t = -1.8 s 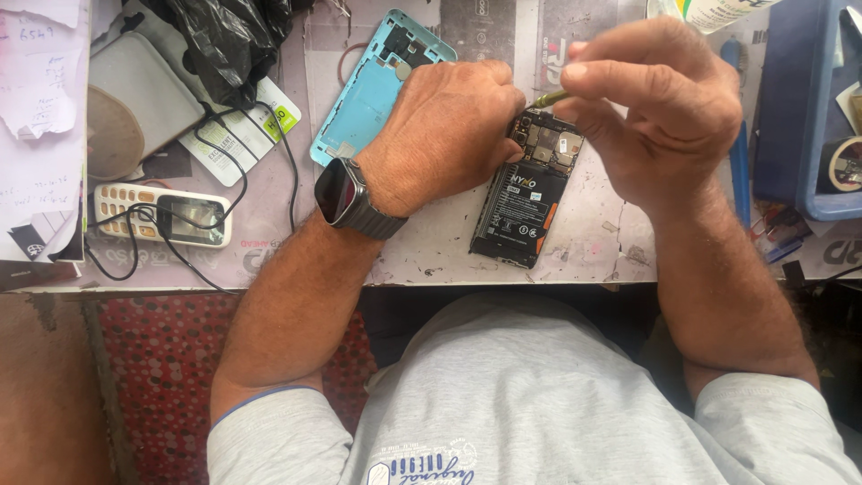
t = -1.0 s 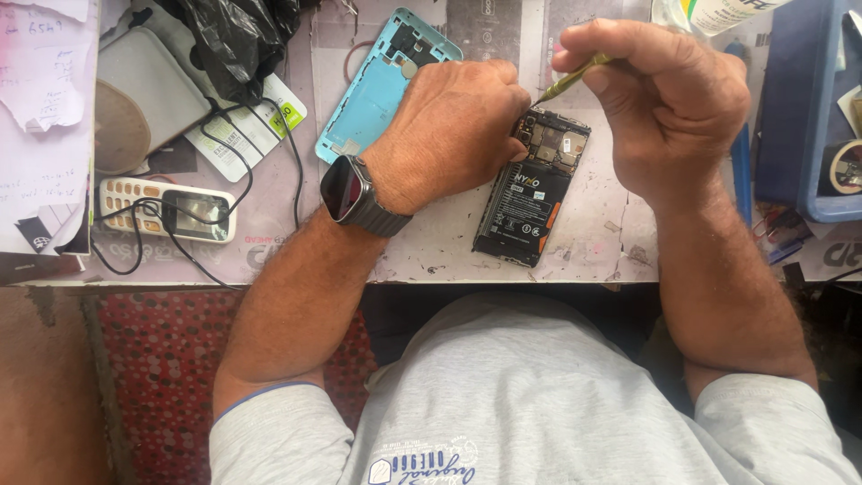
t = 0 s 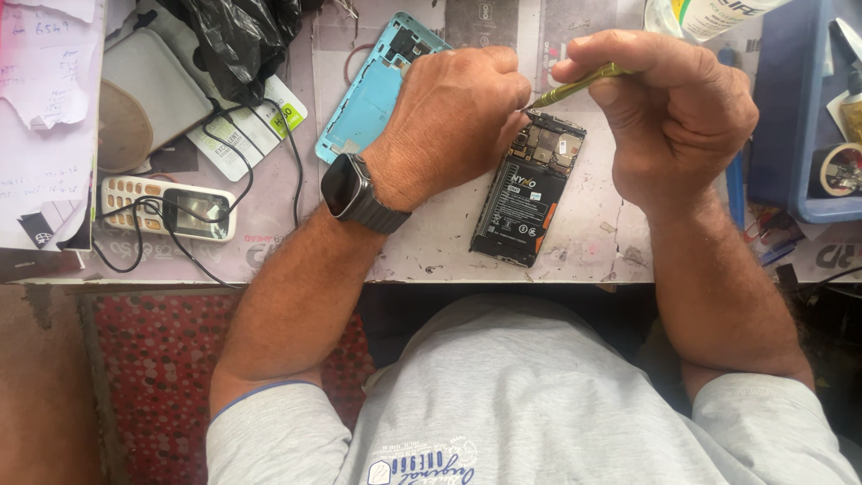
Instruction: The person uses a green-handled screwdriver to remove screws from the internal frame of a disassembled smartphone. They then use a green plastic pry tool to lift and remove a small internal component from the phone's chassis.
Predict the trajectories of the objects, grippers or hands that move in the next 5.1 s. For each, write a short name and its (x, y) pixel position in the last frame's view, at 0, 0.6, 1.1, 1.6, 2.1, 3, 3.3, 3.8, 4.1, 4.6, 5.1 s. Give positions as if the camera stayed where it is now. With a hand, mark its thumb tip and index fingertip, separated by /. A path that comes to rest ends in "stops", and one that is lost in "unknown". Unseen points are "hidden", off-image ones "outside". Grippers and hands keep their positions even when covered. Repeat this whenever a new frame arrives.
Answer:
green-handled screwdriver: (576, 86) (622, 51) (595, 79) (577, 97) (563, 101) (578, 94) (625, 63) (389, 73) (399, 45) (589, 117) (603, 103)
small black plastic strip component: hidden (560, 121) (560, 121) hidden hidden hidden (572, 85) (380, 86) (375, 98) stops
left hand: (521, 119)/(509, 108) (364, 78)/(364, 75) (438, 139)/(435, 93) (519, 248)/(509, 178) (520, 253)/(511, 181) (519, 254)/(511, 183) (521, 247)/(515, 178) (524, 238)/(519, 171) (526, 236)/(519, 169) (507, 262)/(509, 182) (506, 265)/(514, 162)
right hand: (596, 69)/(604, 48) (648, 24)/(669, 0) (685, 3)/(673, 4) (553, 126)/(561, 82) (554, 113)/(550, 81) (561, 124)/(553, 85) (577, 96)/(572, 78) (368, 76)/(358, 72) (367, 40)/(354, 33) (569, 126)/(570, 100) (568, 130)/(571, 99)

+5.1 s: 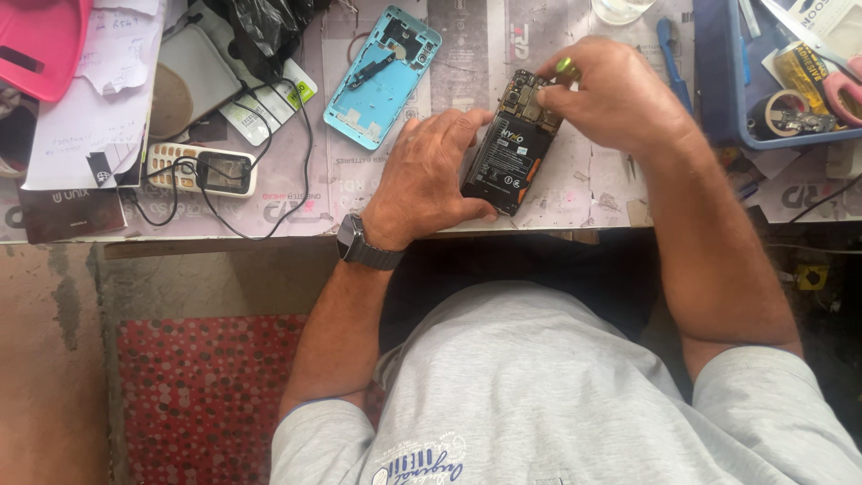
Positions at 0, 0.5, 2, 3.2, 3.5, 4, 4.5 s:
green-handled screwdriver: (567, 69) (598, 75) (626, 83) (628, 75) (626, 76) (603, 73) (613, 71)
left hand: (496, 221)/(492, 117) (513, 167)/(485, 59) (503, 149)/(535, 105) (501, 146)/(535, 103) (499, 149)/(532, 106) (496, 141)/(527, 106) (501, 138)/(535, 100)
right hand: (539, 94)/(540, 70) (546, 104)/(538, 79) (575, 101)/(560, 87) (582, 93)/(561, 85) (581, 95)/(561, 86) (558, 91)/(544, 85) (565, 92)/(550, 85)

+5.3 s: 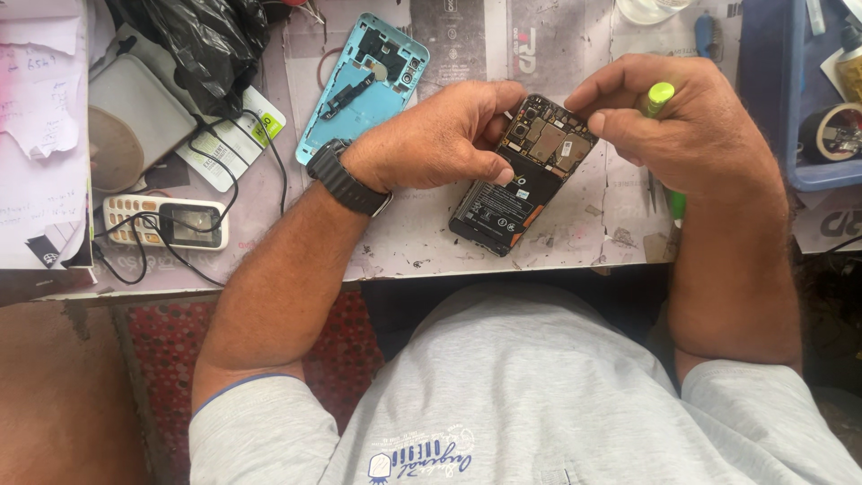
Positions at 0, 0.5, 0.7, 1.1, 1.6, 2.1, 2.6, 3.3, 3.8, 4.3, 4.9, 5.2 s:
left hand: (508, 179)/(542, 133) (509, 180)/(544, 133) (509, 182)/(545, 131) (505, 151)/(534, 136) (504, 145)/(533, 138) (514, 144)/(532, 141) (509, 152)/(523, 146) (504, 170)/(532, 142) (501, 176)/(532, 144) stops

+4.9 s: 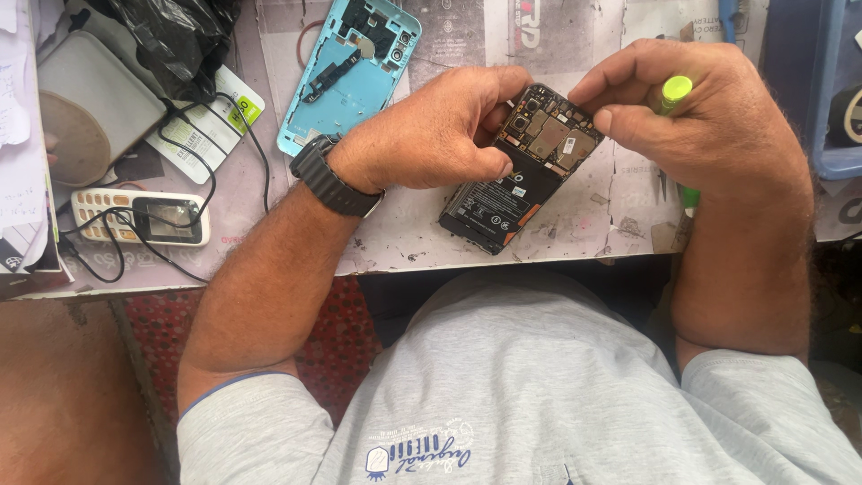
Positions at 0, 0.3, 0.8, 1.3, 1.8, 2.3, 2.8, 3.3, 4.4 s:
left hand: (504, 163)/(535, 126) (504, 163)/(533, 127) (504, 163)/(533, 129) (505, 164)/(533, 128) (505, 165)/(536, 129) (514, 173)/(538, 130) stops

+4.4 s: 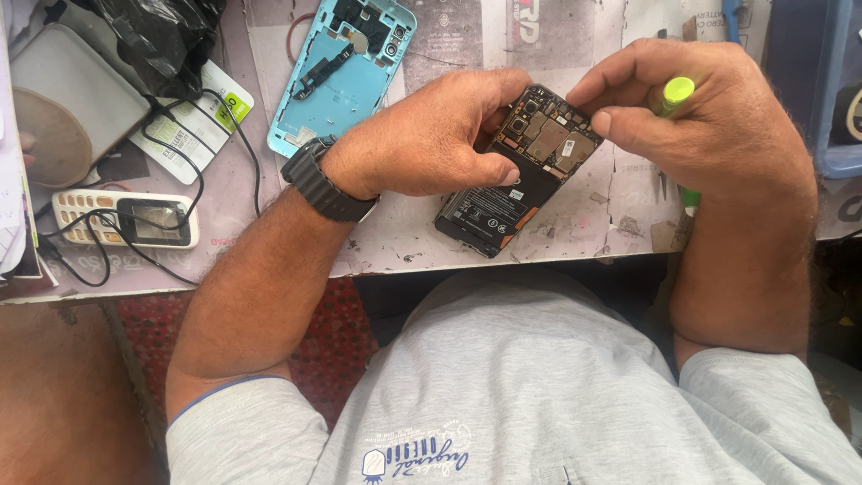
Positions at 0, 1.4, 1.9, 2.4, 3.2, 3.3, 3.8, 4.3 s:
green-handled screwdriver: (675, 96) (676, 94) (673, 94) (652, 94) (739, 152) (754, 169) (723, 179) (676, 48)
opened smartphone with exposed battery: (519, 171) (519, 172) (518, 172) (515, 171) (493, 159) (495, 157) (506, 163) (515, 166)
left hand: (514, 175)/(540, 127) (512, 175)/(541, 130) (510, 172)/(541, 131) (510, 172)/(540, 129) (492, 149)/(520, 109) (497, 149)/(524, 105) (501, 155)/(530, 104) (494, 155)/(533, 112)
right hand: (602, 123)/(583, 93) (599, 121)/(582, 97) (599, 122)/(581, 98) (573, 109)/(567, 89) (699, 154)/(703, 138) (717, 171)/(724, 149) (701, 177)/(743, 143) (637, 60)/outside

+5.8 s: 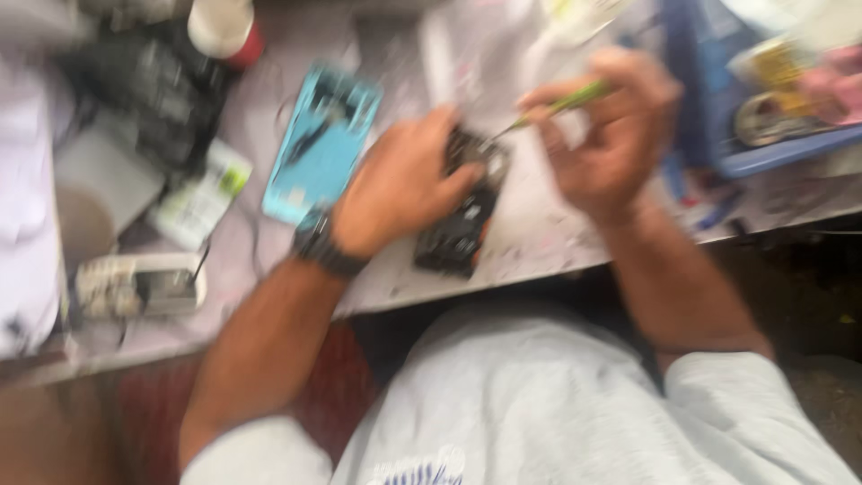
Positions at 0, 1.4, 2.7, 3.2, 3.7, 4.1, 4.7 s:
green-handled screwdriver: (555, 108) (513, 110) (547, 94) (555, 92) (556, 99) (540, 100) (538, 99)
opened smartphone with exposed battery: (462, 205) (466, 197) (471, 198) (474, 196) stops
left hand: (476, 171)/(455, 130) (470, 169)/(464, 126) (463, 205)/(466, 123) (465, 199)/(470, 122) (469, 204)/(465, 123) stops
right hand: (534, 111)/(602, 66) (496, 130)/(516, 74) (524, 103)/(578, 50) (542, 97)/(603, 45) (538, 108)/(600, 63) (523, 113)/(577, 70) (519, 112)/(574, 70)

